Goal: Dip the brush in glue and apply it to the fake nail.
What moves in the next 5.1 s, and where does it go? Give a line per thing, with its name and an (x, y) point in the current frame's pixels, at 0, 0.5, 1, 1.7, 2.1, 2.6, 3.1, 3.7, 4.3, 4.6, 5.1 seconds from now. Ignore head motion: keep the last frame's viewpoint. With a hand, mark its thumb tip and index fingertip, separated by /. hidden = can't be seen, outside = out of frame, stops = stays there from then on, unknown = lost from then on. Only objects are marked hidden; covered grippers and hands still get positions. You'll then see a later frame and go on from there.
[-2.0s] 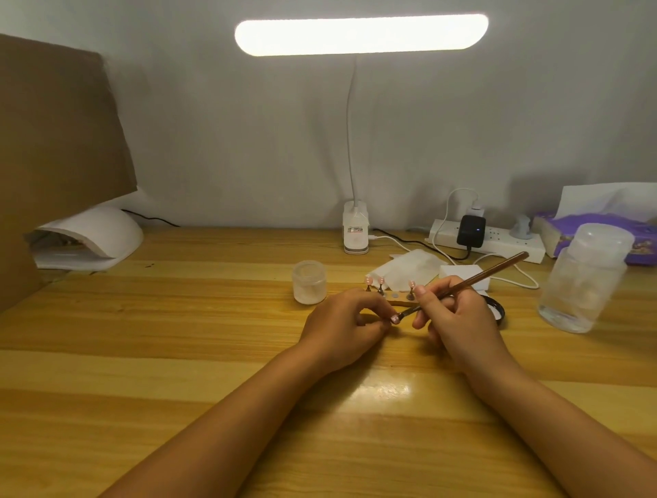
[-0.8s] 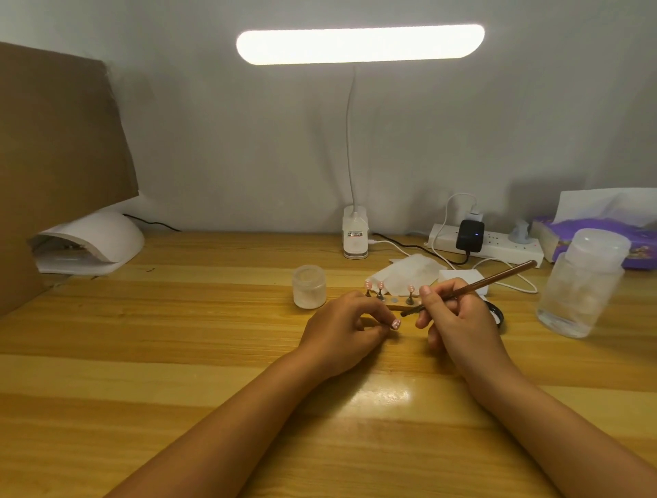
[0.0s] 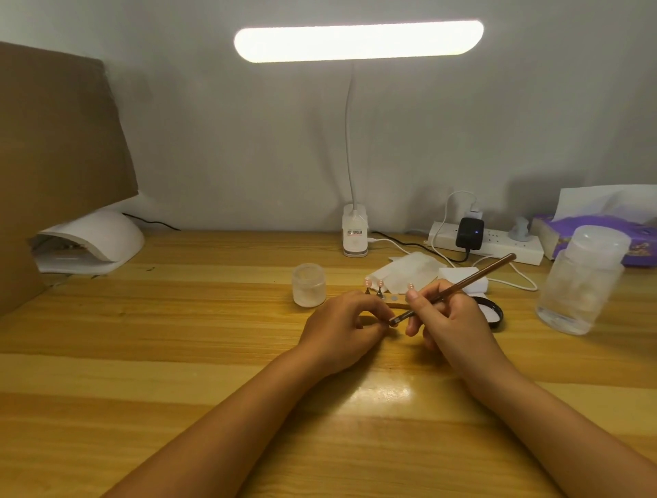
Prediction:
rose-gold nail brush: (454, 289) (457, 288) (467, 286) (457, 287) (461, 286) (461, 287) (455, 289) (462, 287) (458, 288) (476, 289) (427, 329)
pink fake nail on small metal stand: (392, 322) (392, 321) (392, 319) (395, 321) (394, 323) (393, 321) (392, 320) (393, 320) (394, 322) (393, 318) (392, 309)
left hand: (389, 323)/(397, 319) (388, 322)/(397, 318) (389, 320)/(396, 317) (391, 323)/(397, 320) (393, 323)/(397, 318) (390, 321)/(397, 318) (389, 320)/(396, 317) (391, 321)/(396, 319) (391, 322)/(396, 318) (390, 318)/(397, 316) (384, 310)/(399, 310)
right hand: (409, 290)/(407, 302) (412, 287)/(410, 299) (421, 281)/(420, 292) (409, 288)/(408, 299) (417, 285)/(414, 298) (417, 284)/(413, 298) (408, 288)/(405, 299) (417, 287)/(416, 297) (407, 290)/(409, 300) (425, 280)/(422, 284) (392, 318)/(390, 297)

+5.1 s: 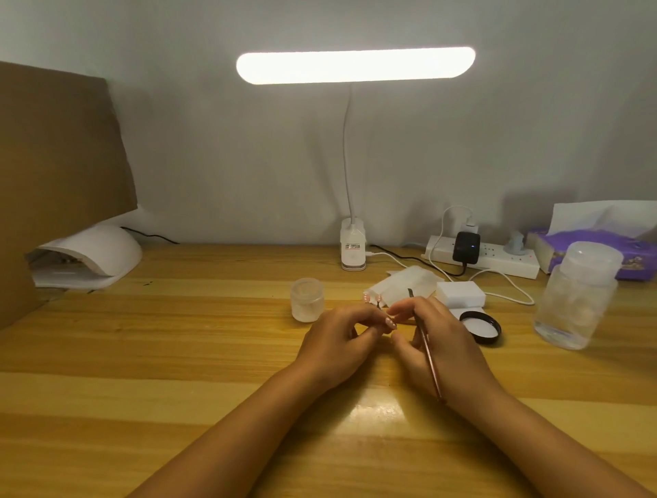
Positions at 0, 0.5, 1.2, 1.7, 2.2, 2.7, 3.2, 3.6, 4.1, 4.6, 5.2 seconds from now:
rose-gold nail brush: (426, 345) (427, 360) (433, 358) (443, 348) (438, 351) (434, 344) (431, 344) (436, 347) (434, 347) (439, 344) (435, 347)
pink fake nail on small metal stand: (390, 324) (392, 327) hidden hidden hidden (421, 319) (421, 322) (422, 321) (422, 321) (422, 320) (413, 323)
wooden holder strip with fake nails: (382, 310) (382, 310) (383, 319) (397, 334) (399, 341) (398, 329) (399, 331) (398, 329) (396, 330) (397, 329) (392, 322)
left hand: (382, 325)/(398, 325) (384, 327)/(399, 330) (377, 324)/(360, 289) (383, 337)/(386, 318) (389, 347)/(391, 326) (377, 332)/(382, 313) (380, 329)/(385, 312) (376, 324)/(382, 309) (373, 325)/(383, 308) (372, 321)/(378, 305) (365, 310)/(364, 298)
right hand: (391, 333)/(389, 313) (390, 339)/(389, 321) (394, 336)/(401, 325) (409, 323)/(414, 312) (407, 326)/(409, 317) (408, 334)/(405, 305) (410, 325)/(404, 308) (409, 325)/(403, 309) (403, 328)/(403, 312) (416, 323)/(417, 306) (414, 326)/(411, 311)

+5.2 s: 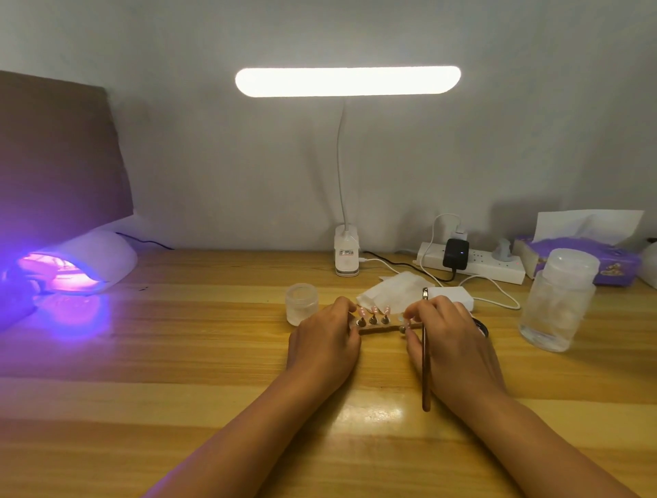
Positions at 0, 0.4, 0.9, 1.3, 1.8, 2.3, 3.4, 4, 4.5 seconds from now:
rose-gold nail brush: (425, 350) (418, 360) (416, 364) (424, 345) (406, 352) (409, 355) (403, 316) (395, 318) (413, 311)
small frosted glue jar: (302, 304) (302, 304) (302, 304) (302, 304) (301, 302) (345, 315) (360, 333) stops
pink fake nail on small metal stand: (404, 327) (394, 339) stops
left hand: (358, 314)/(357, 303) (362, 316)/(356, 294) (391, 343)/(391, 335) (391, 342)/(389, 338) (314, 303)/(279, 274) (361, 331)/(331, 299) (377, 349)/(349, 315) (379, 349)/(349, 315) (372, 345)/(346, 314)
right hand: (405, 329)/(403, 315) (391, 343)/(391, 328) (386, 343)/(383, 328) (398, 320)/(394, 312) (385, 358)/(393, 332) (379, 342)/(396, 321) (372, 323)/(377, 322) (368, 327)/(372, 322) (381, 316)/(385, 312)

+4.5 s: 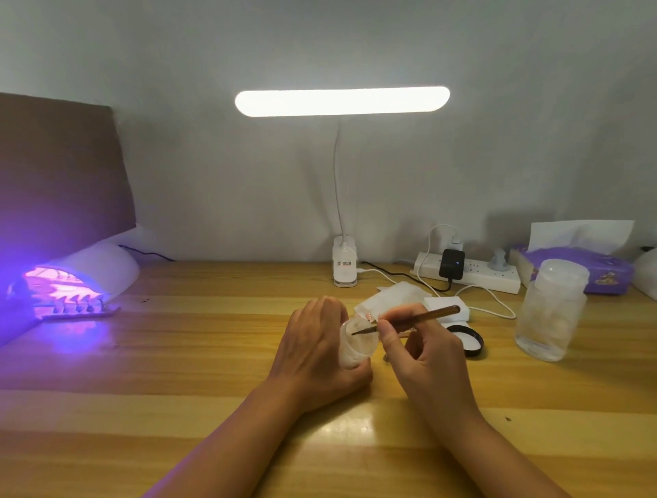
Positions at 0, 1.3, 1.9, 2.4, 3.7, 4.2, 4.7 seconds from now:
rose-gold nail brush: (407, 321) (482, 322) (463, 322) stops
small frosted glue jar: (357, 342) (294, 314) (294, 321) stops
left hand: (368, 356)/(343, 325) (317, 325)/(274, 303) (397, 352)/(391, 349) (394, 347)/(391, 340) (398, 350)/(395, 346) stops
right hand: (376, 327)/(380, 323) (447, 298)/(433, 315) (419, 302)/(421, 315) (426, 307)/(426, 319) (426, 313)/(427, 326) (425, 316)/(429, 328) (420, 319)/(425, 331)

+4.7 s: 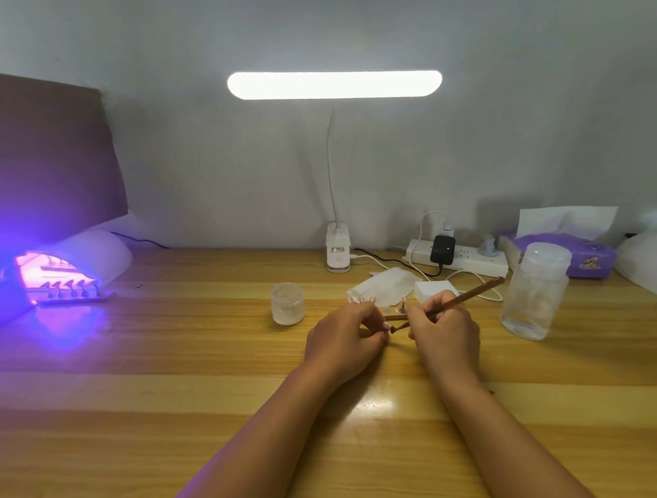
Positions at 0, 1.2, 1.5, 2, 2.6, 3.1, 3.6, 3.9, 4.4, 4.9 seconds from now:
rose-gold nail brush: (449, 305) (447, 305) (449, 305) (454, 305) (453, 304) (450, 305) (452, 304) (464, 301) (447, 303) (450, 304)
right hand: (411, 301)/(415, 312) (409, 299)/(412, 312) (409, 296)/(412, 310) (418, 292)/(419, 308) (416, 290)/(417, 307) (417, 294)/(417, 309) (420, 291)/(417, 307) (429, 279)/(413, 303) (407, 296)/(412, 306) (413, 298)/(417, 310)

